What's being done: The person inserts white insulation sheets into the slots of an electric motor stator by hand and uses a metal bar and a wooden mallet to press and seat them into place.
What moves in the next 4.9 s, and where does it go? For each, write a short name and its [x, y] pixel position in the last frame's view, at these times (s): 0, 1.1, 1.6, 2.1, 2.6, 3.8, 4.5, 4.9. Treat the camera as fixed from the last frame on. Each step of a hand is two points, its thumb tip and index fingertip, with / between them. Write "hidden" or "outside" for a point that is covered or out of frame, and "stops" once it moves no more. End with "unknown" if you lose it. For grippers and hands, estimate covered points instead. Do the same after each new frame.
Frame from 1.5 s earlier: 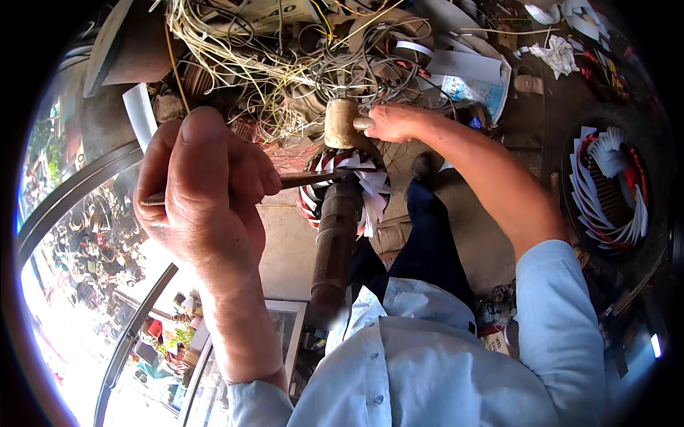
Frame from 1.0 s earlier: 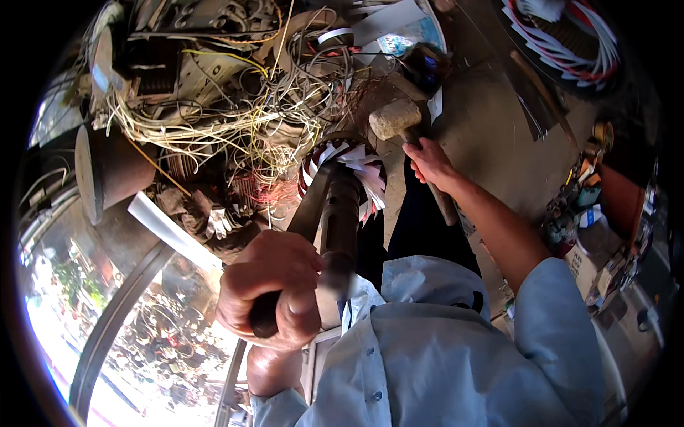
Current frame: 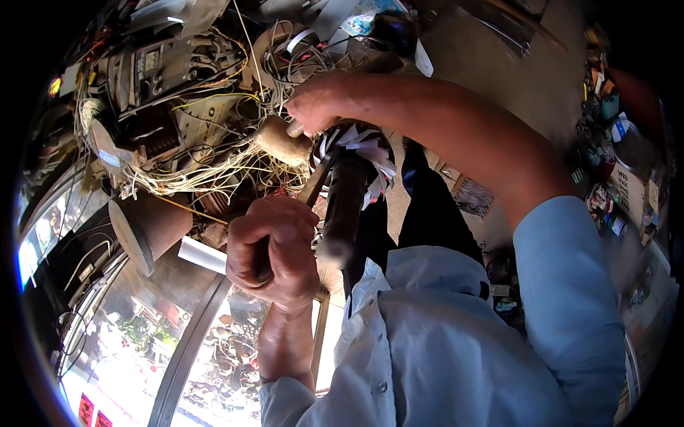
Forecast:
flat metal bar: [308, 194] [272, 148] [285, 123] [329, 176] [390, 218] [409, 261] [383, 249] [389, 229]
wooden mallet: [287, 138] [333, 101] [343, 112] [421, 133] [384, 120] [389, 111] [388, 201] [388, 199]
left hand: [271, 219]/[283, 225] [185, 123]/[219, 137] [206, 84]/[225, 102] [256, 174]/[275, 186] [318, 262]/[324, 219] [355, 326]/[375, 291] [356, 335]/[353, 297] [362, 282]/[358, 269]
right hand: [315, 134]/[320, 122] [347, 98]/[372, 98] [351, 103]/[372, 106] [420, 161]/[430, 156] [376, 172]/[398, 137] [366, 153]/[392, 138] [383, 228]/[393, 219] [378, 227]/[381, 220]

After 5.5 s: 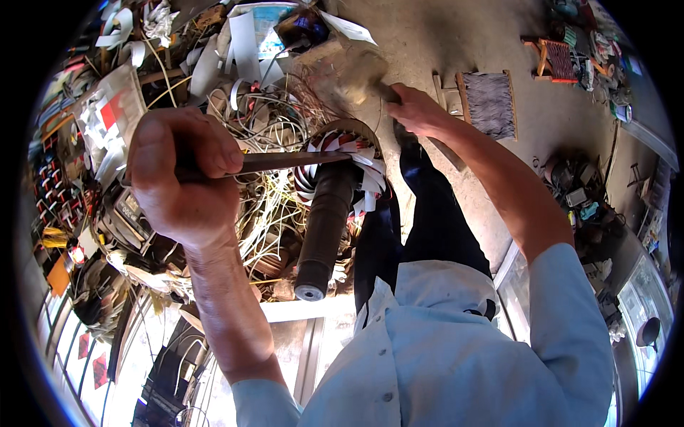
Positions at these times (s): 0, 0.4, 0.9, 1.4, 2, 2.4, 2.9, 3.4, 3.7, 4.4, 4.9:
flat metal bar: [260, 162] [279, 124] [267, 136] [234, 178] [248, 151] [414, 210] [416, 164] [412, 159] [447, 221] [440, 198] [447, 193]
wooden mallet: [369, 85] [364, 117] [361, 100] [321, 103] [331, 110] [391, 126] [380, 119] [377, 126] [399, 138] [399, 135] [402, 157]
left hand: [142, 137]/[198, 130] [141, 93]/[206, 88] [141, 116]/[201, 116] [126, 177]/[172, 166] [124, 131]/[172, 124] [397, 303]/[359, 228] [369, 66]/[383, 109] [370, 54]/[385, 99] [423, 234]/[404, 217] [448, 122]/[428, 153] [470, 111]/[448, 143]
right hand: [388, 111]/[396, 108] [385, 113]/[388, 111] [387, 118]/[387, 113] [352, 102]/[352, 99] [360, 120]/[362, 116] [401, 150]/[404, 150] [403, 136]/[402, 134] [396, 149]/[399, 144] [406, 164]/[406, 161] [409, 160]/[411, 157] [410, 184]/[409, 179]

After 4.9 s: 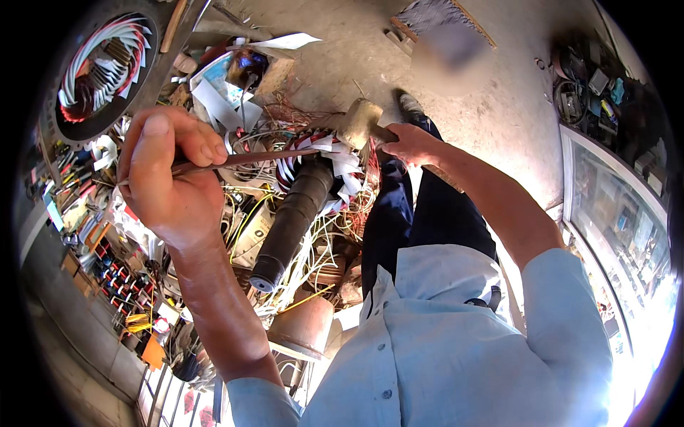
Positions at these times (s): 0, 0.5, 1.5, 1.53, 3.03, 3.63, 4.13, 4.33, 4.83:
flat metal bar: [237, 159] [243, 154] [158, 396] [169, 388] [319, 310] [308, 286] [308, 291] [303, 293] [340, 279]
wooden mallet: [366, 126] [393, 117] [405, 110] [402, 107] [427, 141] [422, 155] [363, 250] [351, 234] [405, 185]
left hand: [150, 127]/[186, 137] [160, 104]/[193, 122] outside/[173, 401] outside/[188, 410] [390, 350]/[368, 293] [253, 363]/[281, 314] [246, 358]/[290, 303] [234, 347]/[277, 301] [262, 353]/[314, 307]
right hand: [385, 147]/[387, 142] [390, 146]/[394, 138] [427, 139]/[430, 132] [426, 137]/[429, 130] [457, 164]/[459, 156] [443, 184]/[445, 177] [393, 233]/[386, 228] [387, 225]/[383, 218] [428, 216]/[434, 204]

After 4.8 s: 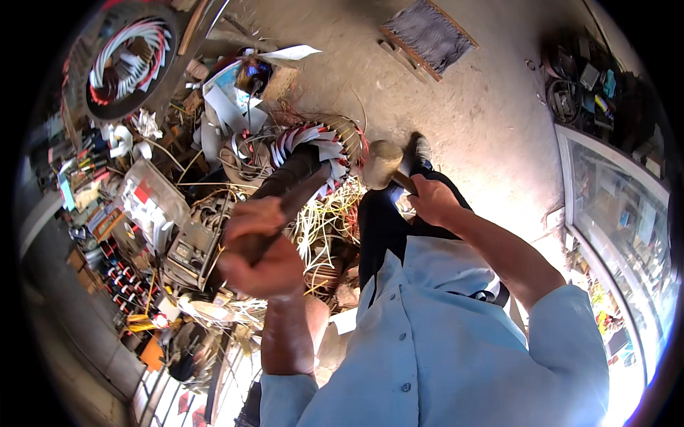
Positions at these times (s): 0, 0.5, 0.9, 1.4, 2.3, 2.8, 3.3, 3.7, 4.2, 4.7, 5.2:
flat metal bar: [293, 202] [281, 191] [275, 195] [387, 158] [398, 141] [403, 146] [397, 149] [385, 156] [291, 211] [260, 280] [234, 311]
wooden mallet: [388, 169] [359, 207] [345, 193] [367, 169] [368, 167] [392, 128] [367, 132] [363, 120] [399, 174] [401, 201] [404, 202]
left hand: [215, 261]/[269, 229] [186, 239]/[244, 218] [184, 246]/[244, 214] [324, 212]/[352, 157] [351, 190]/[369, 143] [354, 185]/[374, 143] [345, 191]/[363, 151] [331, 232]/[354, 167] [273, 251]/[285, 217] [285, 306]/[282, 301] [225, 336]/[233, 307]
right hand: [410, 198]/[416, 188] [394, 219]/[391, 210] [372, 213]/[374, 202] [363, 195]/[367, 194] [364, 196]/[373, 190] [376, 163]/[387, 159] [370, 159]/[377, 153] [368, 147]/[374, 142] [425, 195]/[428, 183] [432, 213]/[432, 198] [435, 220]/[438, 205]

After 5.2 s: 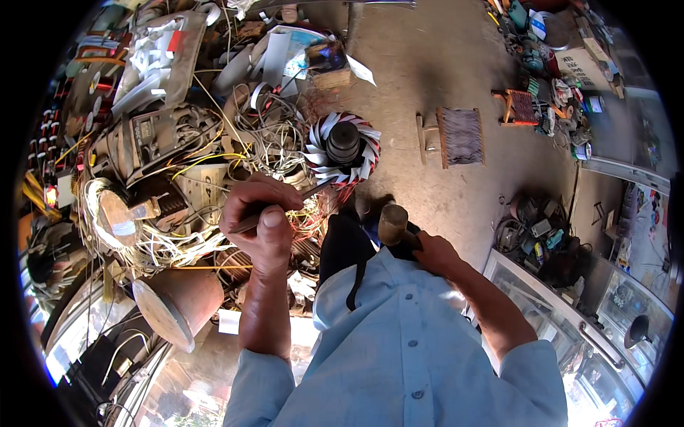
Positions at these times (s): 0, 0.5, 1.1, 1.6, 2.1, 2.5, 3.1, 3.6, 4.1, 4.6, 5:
flat metal bar: [306, 195] [301, 198] [362, 204] [309, 217] [307, 206] [365, 219] [402, 222] [366, 186] [368, 254] [370, 236] [368, 239]
wooden mallet: [397, 227] [398, 217] [418, 197] [410, 213] [409, 222] [410, 204] [424, 205] [423, 202] [391, 203] [394, 214] [357, 206]
left hand: [271, 216]/[278, 196] [318, 182]/[320, 176] [380, 235]/[364, 231] [329, 194]/[332, 200] [326, 176]/[337, 198] [348, 225]/[353, 231] [442, 259]/[425, 259] [346, 181]/[343, 185] [382, 231]/[378, 234] [392, 253]/[386, 255] [397, 256]/[388, 259]
right hand: [415, 253]/[421, 243] [424, 236]/[425, 226] [447, 196]/[441, 188] [441, 214]/[432, 203] [439, 216]/[429, 208] [441, 196]/[432, 188] [452, 196]/[445, 191] [452, 195]/[443, 188] [411, 203]/[407, 194] [405, 221]/[397, 214] [390, 211]/[385, 200]

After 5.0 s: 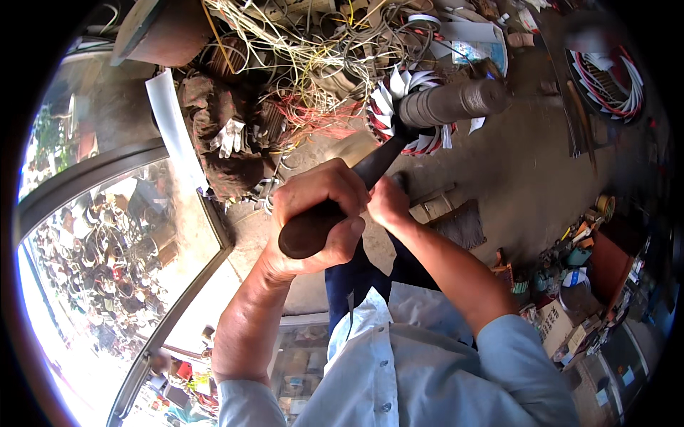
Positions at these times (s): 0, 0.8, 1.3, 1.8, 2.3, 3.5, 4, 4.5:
flat metal bar: [366, 174] [410, 143] [422, 39] [464, 116] [463, 112] [346, 75] [333, 73] [323, 90]
wooden mallet: [354, 153] [465, 204] [445, 186] [470, 158] [456, 191] [347, 89] [342, 99] [329, 123]
left hand: [359, 227]/[348, 215] [380, 255]/[356, 193] [447, 98]/[445, 76] [531, 191]/[534, 172] [523, 157]/[497, 146] [403, 51]/[386, 78] [305, 98]/[330, 114] [315, 113]/[331, 133]
right hand: [364, 191]/[373, 180] [475, 233]/[480, 221] [475, 211]/[477, 195] [502, 174]/[495, 161] [491, 181]/[480, 169] [371, 70]/[361, 67] [345, 78]/[347, 80] [339, 99]/[339, 110]

